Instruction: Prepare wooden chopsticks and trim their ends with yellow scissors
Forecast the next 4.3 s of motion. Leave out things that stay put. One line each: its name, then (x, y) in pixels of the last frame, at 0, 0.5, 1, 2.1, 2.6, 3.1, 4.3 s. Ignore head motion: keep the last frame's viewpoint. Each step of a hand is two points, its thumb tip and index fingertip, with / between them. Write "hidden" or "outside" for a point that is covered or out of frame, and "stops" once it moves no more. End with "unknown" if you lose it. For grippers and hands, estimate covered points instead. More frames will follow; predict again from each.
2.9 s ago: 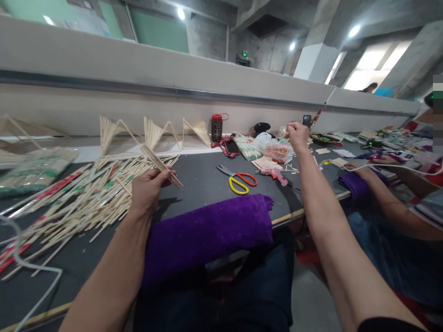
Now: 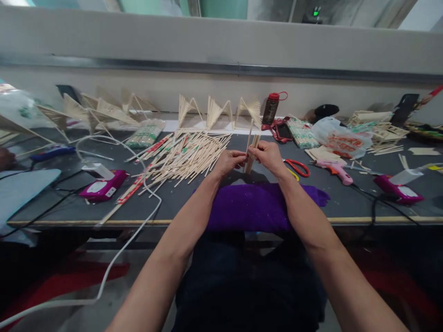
left hand: (248, 158)/(250, 157) (246, 162)/(249, 165) (246, 161)/(247, 167) (246, 165)/(250, 164) unknown
right hand: (251, 149)/(252, 154) (248, 152)/(248, 154) (248, 152)/(247, 154) (248, 152)/(252, 159) (248, 153)/(249, 157) (247, 153)/(249, 158) (243, 151)/(242, 154)

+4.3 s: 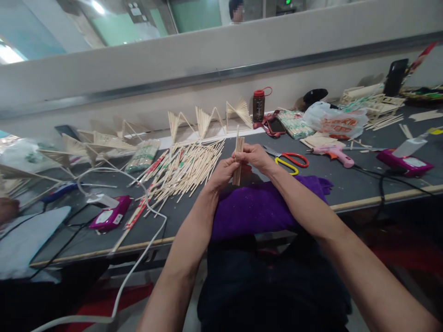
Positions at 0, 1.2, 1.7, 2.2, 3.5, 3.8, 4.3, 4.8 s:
bundle of short wooden chopsticks: (238, 161) (235, 164) (238, 170) (236, 161) (232, 167) (231, 164) (228, 165) (234, 169)
scissors with yellow and red handles: (284, 160) (284, 160) (284, 160) (284, 160) (284, 160) (280, 159) (278, 159) (282, 148)
single long wooden chopstick: (237, 154) (233, 155) (240, 160) (234, 155) (231, 159) (229, 158) (225, 159) (233, 161)
left hand: (245, 163)/(247, 166) (239, 161)/(244, 165) (245, 167)/(250, 169) (240, 158)/(245, 158) (239, 156)/(242, 163) (238, 154)/(239, 159) (233, 154)/(236, 160) (240, 160)/(244, 168)
right hand: (235, 155)/(235, 158) (243, 148)/(238, 146) (241, 146)/(240, 150) (231, 149)/(234, 151) (248, 141)/(244, 141) (289, 157)/(291, 157) (282, 157)/(286, 146) (282, 168)/(276, 140)

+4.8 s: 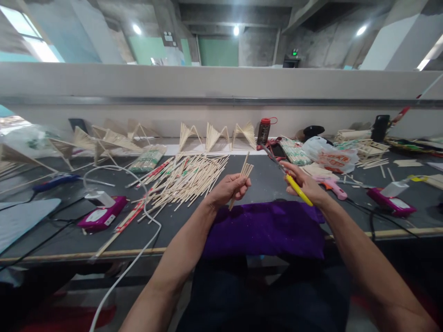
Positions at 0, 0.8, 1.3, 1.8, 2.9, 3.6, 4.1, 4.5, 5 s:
bundle of short wooden chopsticks: (240, 185) (245, 191) (249, 193) (248, 192) (245, 193) (244, 194) (245, 195) (239, 193) (225, 173)
scissors with yellow and red handles: (287, 173) (281, 191) (282, 193) (283, 194) (277, 189) (278, 191) (278, 191) (286, 173) (276, 169)
single long wooden chopstick: (240, 178) (246, 185) (252, 188) (249, 187) (247, 187) (246, 187) (247, 189) (258, 167) (251, 164)
left hand: (247, 179)/(249, 186) (254, 186)/(254, 196) (257, 193)/(255, 202) (257, 190)/(256, 200) (257, 187)/(257, 196) (257, 188)/(257, 197) (257, 189)/(257, 198) (252, 189)/(253, 191) (230, 165)/(232, 164)
right hand: (284, 191)/(281, 165) (279, 206)/(275, 179) (283, 212)/(277, 181) (283, 213)/(273, 185) (277, 202)/(268, 182) (276, 200)/(267, 184) (281, 200)/(269, 186) (286, 185)/(279, 169) (277, 179)/(272, 165)

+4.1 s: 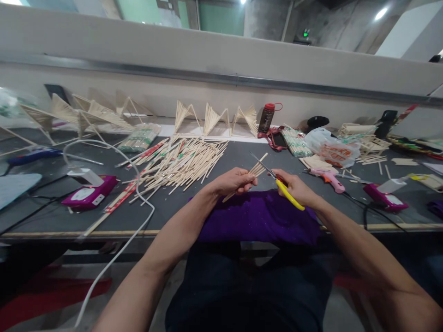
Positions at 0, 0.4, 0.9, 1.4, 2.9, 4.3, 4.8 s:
bundle of short wooden chopsticks: (244, 183) (238, 180) (224, 158) (234, 164) (232, 165) (225, 169) (233, 183)
scissors with yellow and red handles: (278, 181) (288, 162) (279, 157) (271, 164) (263, 159) (271, 161) (257, 170)
single long wooden chopstick: (246, 176) (259, 155) (252, 151) (241, 163) (234, 163) (235, 168) (233, 158)
left hand: (257, 177)/(256, 187) (251, 177)/(252, 179) (229, 151)/(231, 149) (241, 159)/(243, 158) (236, 161)/(240, 159) (237, 164)/(238, 164) (235, 158)/(236, 155)
right hand: (279, 190)/(268, 176) (286, 175)/(281, 159) (277, 168)/(273, 153) (275, 170)/(265, 154) (267, 164)/(257, 150) (268, 175)/(260, 159) (258, 175)/(251, 161)

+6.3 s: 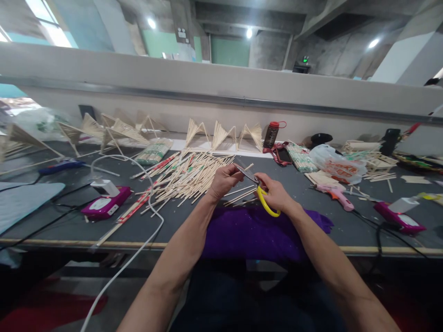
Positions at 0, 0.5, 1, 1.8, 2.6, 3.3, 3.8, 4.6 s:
scissors with yellow and red handles: (259, 186) (259, 186) (259, 187) (259, 188) (273, 179) (272, 182) stops
left hand: (244, 175)/(243, 177) (244, 174)/(242, 178) (244, 174)/(243, 175) (247, 176)/(245, 178) (237, 165)/(240, 163) (243, 179)/(246, 178) (248, 180)/(251, 179) (253, 154)/(253, 151)
right hand: (257, 193)/(253, 179) (261, 192)/(254, 181) (254, 195)/(254, 177) (262, 194)/(254, 179) (275, 183)/(278, 172) (269, 160)/(269, 159) unknown

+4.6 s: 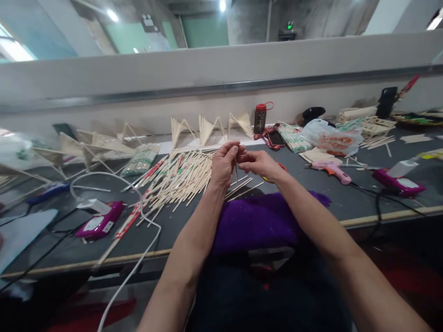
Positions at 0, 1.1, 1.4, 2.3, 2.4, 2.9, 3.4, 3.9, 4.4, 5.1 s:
bundle of short wooden chopsticks: (239, 188) (241, 183) (239, 186) (237, 183) (236, 184) (244, 171) (241, 165) stops
left hand: (235, 145)/(236, 142) (238, 185)/(238, 186) (236, 183)/(236, 185) unknown
right hand: (244, 165)/(240, 164) (250, 178)/(249, 178) (242, 174)/(240, 176) (231, 180)/(239, 181) (230, 183)/(239, 181) (238, 171)/(237, 171) (241, 166)/(241, 168) (238, 171)/(241, 175) (239, 172)/(240, 175) (240, 170)/(244, 176)

